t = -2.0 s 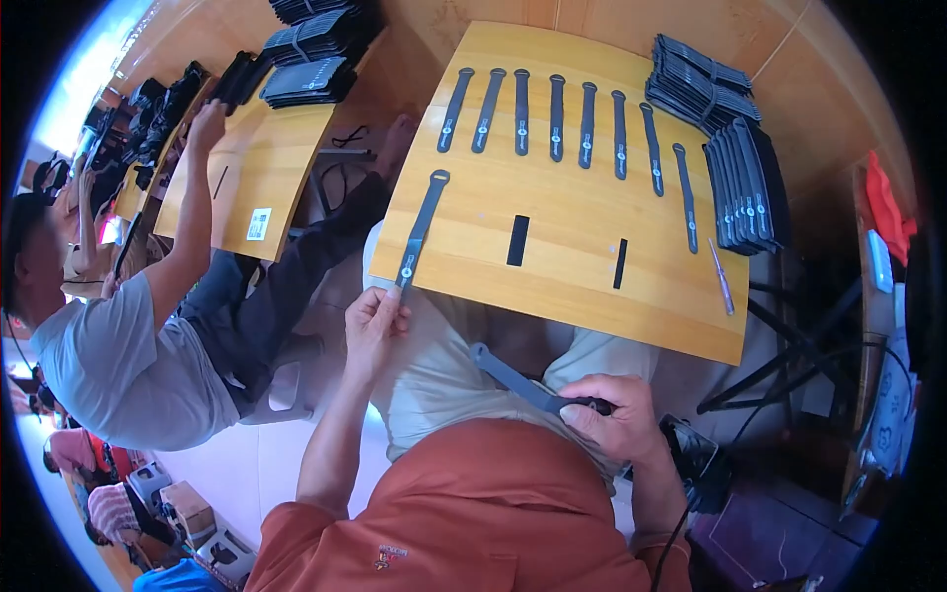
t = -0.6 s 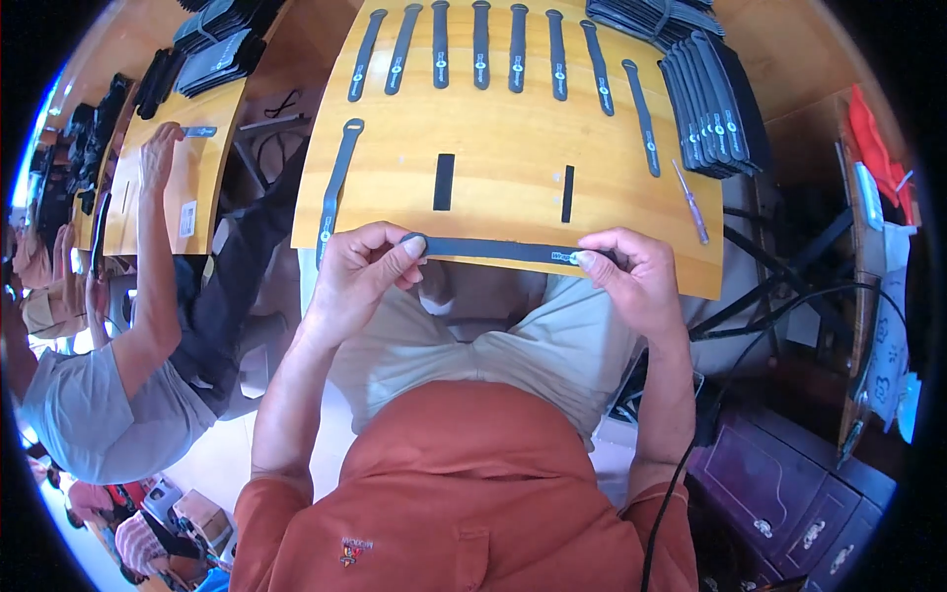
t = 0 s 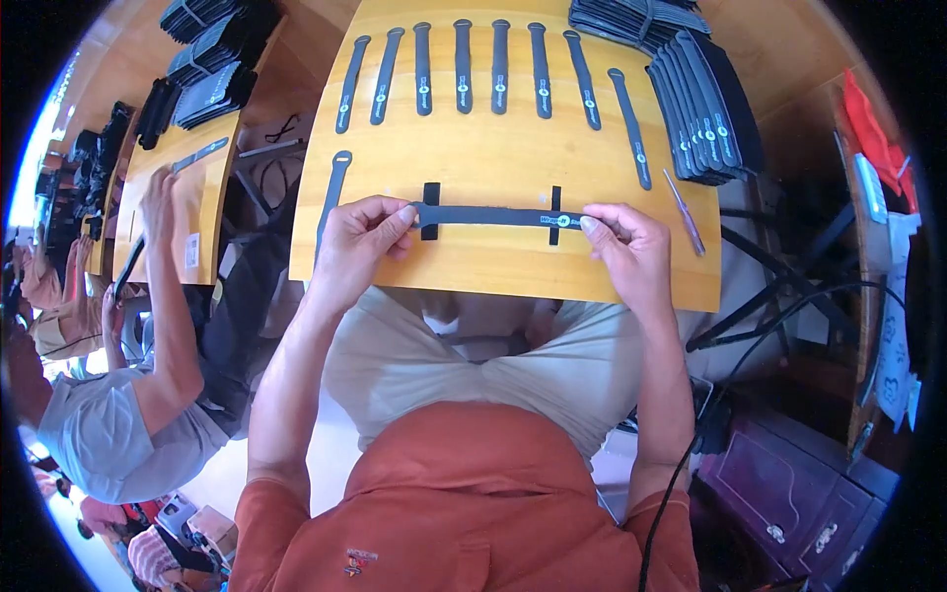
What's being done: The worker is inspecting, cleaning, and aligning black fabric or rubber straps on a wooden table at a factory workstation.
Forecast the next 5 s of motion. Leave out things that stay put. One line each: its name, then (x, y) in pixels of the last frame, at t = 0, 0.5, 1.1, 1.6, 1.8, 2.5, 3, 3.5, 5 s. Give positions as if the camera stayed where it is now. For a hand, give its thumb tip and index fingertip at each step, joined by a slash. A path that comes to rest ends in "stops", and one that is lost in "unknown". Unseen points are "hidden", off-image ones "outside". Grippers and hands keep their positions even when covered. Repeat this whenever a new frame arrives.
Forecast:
black strap with logo: (499, 216) (498, 192) stops
left hand: (410, 209)/(414, 218) (418, 186)/(419, 192) (419, 189)/(416, 192) (419, 192)/(413, 193) (420, 191)/(414, 191) (420, 193)/(415, 191) (416, 190)/(414, 191) (421, 190)/(416, 186) (439, 189)/(415, 187)
right hand: (586, 223)/(582, 213) (585, 200)/(581, 189) (587, 194)/(589, 189) (587, 194)/(589, 189) (588, 198)/(589, 193) (588, 196)/(590, 191) (586, 197)/(587, 191) (589, 198)/(589, 190) (581, 195)/(582, 192)

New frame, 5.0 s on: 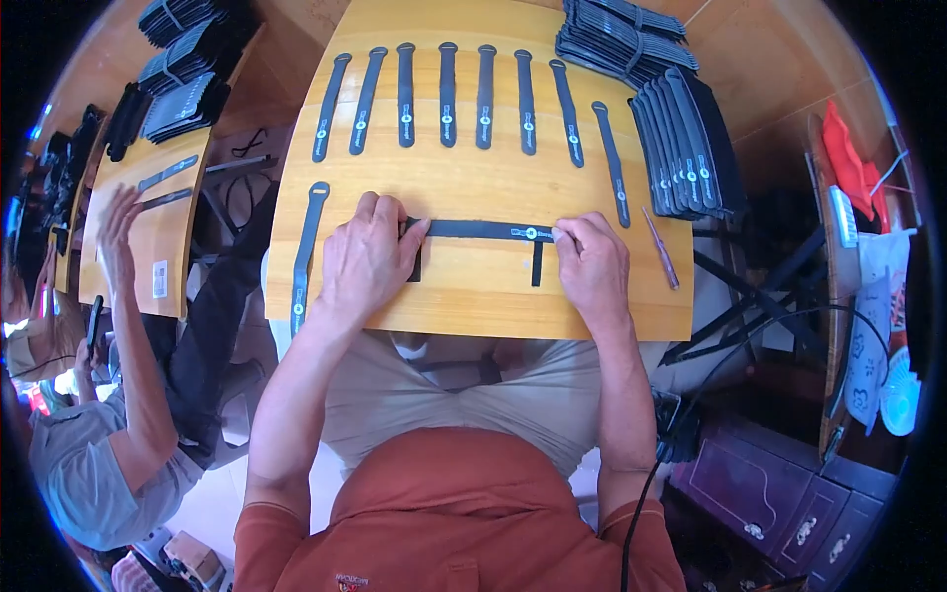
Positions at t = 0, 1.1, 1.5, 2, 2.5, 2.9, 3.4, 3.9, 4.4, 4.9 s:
black strap with logo: (305, 253) (305, 253) (305, 253) (305, 253) (318, 350) (387, 375) (467, 303) (484, 254) (482, 238) (481, 241)
left hand: (420, 225)/(394, 221) (417, 223)/(401, 220) (405, 226)/(392, 225) (351, 379)/(341, 379) (305, 354)/(326, 351) (323, 342)/(343, 333) (388, 298)/(390, 289) (401, 248)/(405, 243) (399, 231)/(403, 226) (396, 236)/(396, 236)
right hand: (561, 232)/(562, 229) (500, 277)/(522, 228) (501, 274)/(523, 225) (351, 347)/(342, 298) (348, 393)/(332, 388) (433, 419)/(431, 398) (533, 321)/(531, 298) (559, 268)/(556, 257) (565, 247)/(564, 238) (570, 245)/(569, 236)

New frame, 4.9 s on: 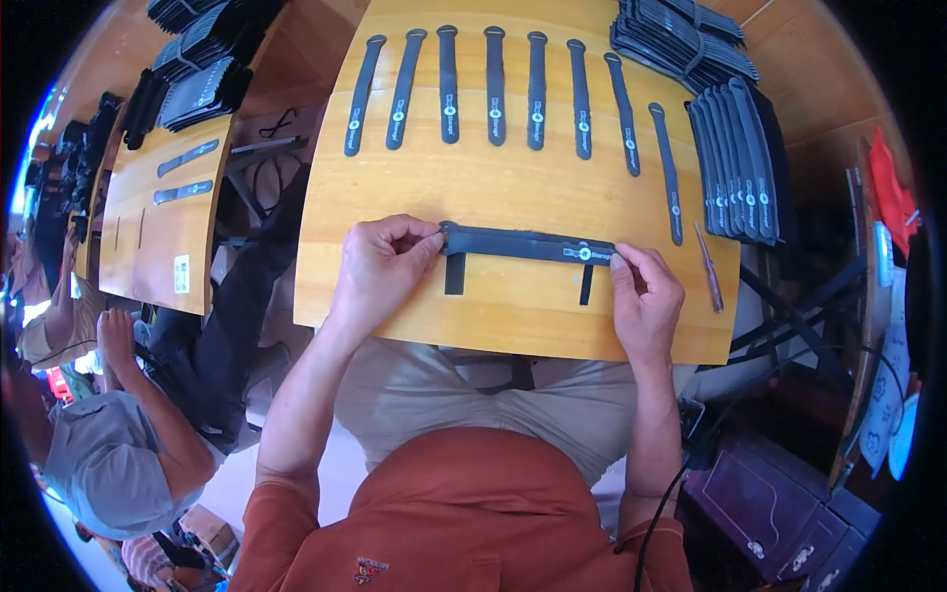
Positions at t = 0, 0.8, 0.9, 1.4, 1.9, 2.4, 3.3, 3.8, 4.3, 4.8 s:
right hand: (620, 259)/(620, 249) (620, 259)/(619, 248) (621, 260)/(619, 247) (620, 260)/(618, 249) (618, 261)/(617, 250) (617, 262)/(616, 251) (615, 262)/(614, 250) (616, 261)/(616, 249) (539, 276)/(552, 232) (479, 297)/(502, 236)

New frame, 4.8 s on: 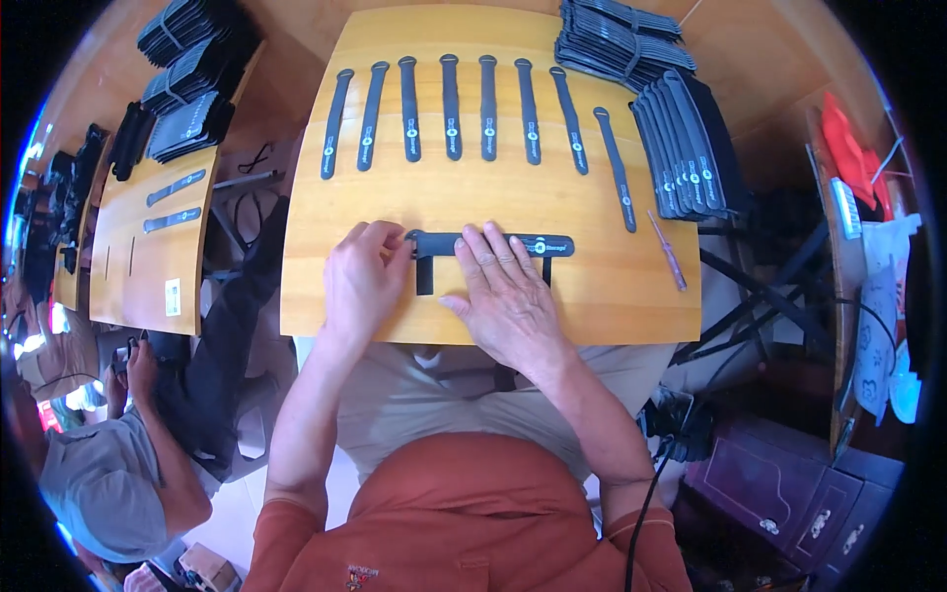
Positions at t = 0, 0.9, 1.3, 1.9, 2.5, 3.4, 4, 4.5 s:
black strap with logo: (617, 167) (617, 167) (614, 159) (623, 253) (596, 409) (498, 344) (486, 262) (488, 256)
left hand: (409, 253)/(405, 243) (417, 285)/(410, 234) (421, 289)/(404, 236) (416, 287)/(400, 235) (514, 387)/(528, 352) (431, 349)/(439, 335) (407, 268)/(403, 261) (402, 257)/(402, 250)
right hand: (449, 299)/(466, 241) (525, 289)/(547, 243) (608, 229)/(624, 212) (596, 334)/(620, 313) (650, 441)/(658, 437) (572, 363)/(574, 349) (574, 272)/(574, 258) (575, 257)/(575, 247)

